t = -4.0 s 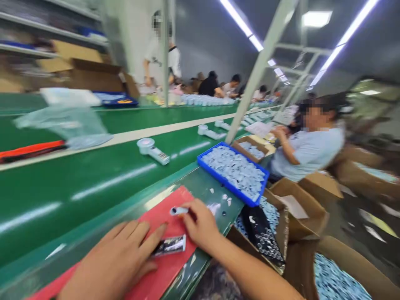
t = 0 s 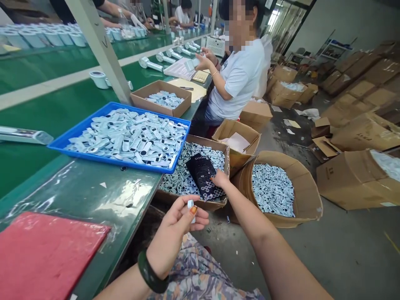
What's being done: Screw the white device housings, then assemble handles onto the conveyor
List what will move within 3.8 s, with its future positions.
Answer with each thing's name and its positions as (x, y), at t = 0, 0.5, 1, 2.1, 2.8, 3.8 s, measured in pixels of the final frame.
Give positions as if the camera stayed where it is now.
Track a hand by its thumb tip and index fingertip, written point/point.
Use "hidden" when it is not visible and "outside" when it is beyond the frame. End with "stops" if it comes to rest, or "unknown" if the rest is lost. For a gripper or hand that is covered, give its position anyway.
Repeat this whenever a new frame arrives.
black sheet of round stickers: (205, 177) (210, 177) (197, 206) (198, 178) stops
small pale blue handle cover: (191, 208) (183, 210) (178, 212) (155, 207) (141, 245) (137, 251)
left hand: (199, 203)/(198, 199) (194, 207)/(194, 206) (190, 204)/(196, 195) (178, 196)/(178, 199) (158, 247)/(165, 231) (149, 254)/(158, 227)
right hand: (210, 174)/(213, 172) (213, 172)/(215, 174) (194, 212)/(198, 203) (194, 192)/(192, 187) (157, 228)/(154, 233) (155, 232)/(152, 233)

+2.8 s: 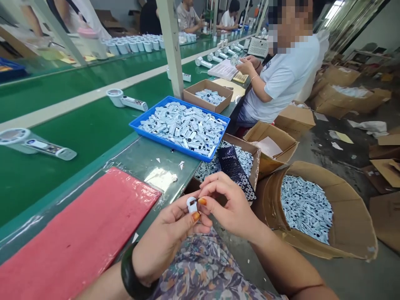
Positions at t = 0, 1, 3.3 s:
white handheld fan housing: (36, 145) (36, 145) outside
small pale blue handle cover: (193, 208) (189, 211) (74, 221)
left hand: (208, 212)/(209, 203) (200, 215)/(203, 199) outside
right hand: (204, 199)/(202, 202) (203, 201)/(202, 201) (81, 226)/(79, 223)

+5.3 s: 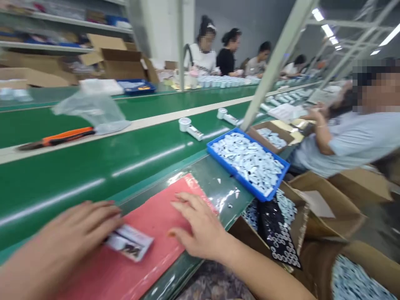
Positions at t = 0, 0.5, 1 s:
right hand: (176, 228)/(174, 202) (246, 160)/(234, 158) (218, 185)/(216, 179)

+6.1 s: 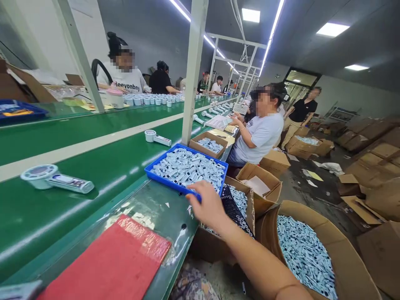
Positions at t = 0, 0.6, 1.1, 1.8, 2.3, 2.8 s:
right hand: (188, 196)/(185, 190) (204, 176)/(202, 176) (197, 179)/(200, 180) outside outside outside

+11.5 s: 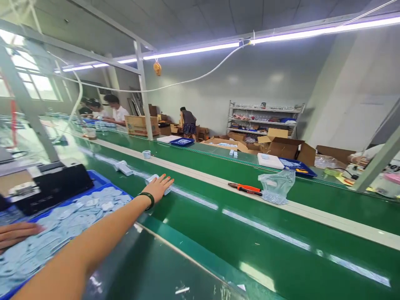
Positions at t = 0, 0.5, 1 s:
white handheld fan housing: (159, 183) (157, 190) (236, 291)
left hand: (165, 192)/(173, 182) (154, 192)/(160, 187) (221, 296)/(235, 270)

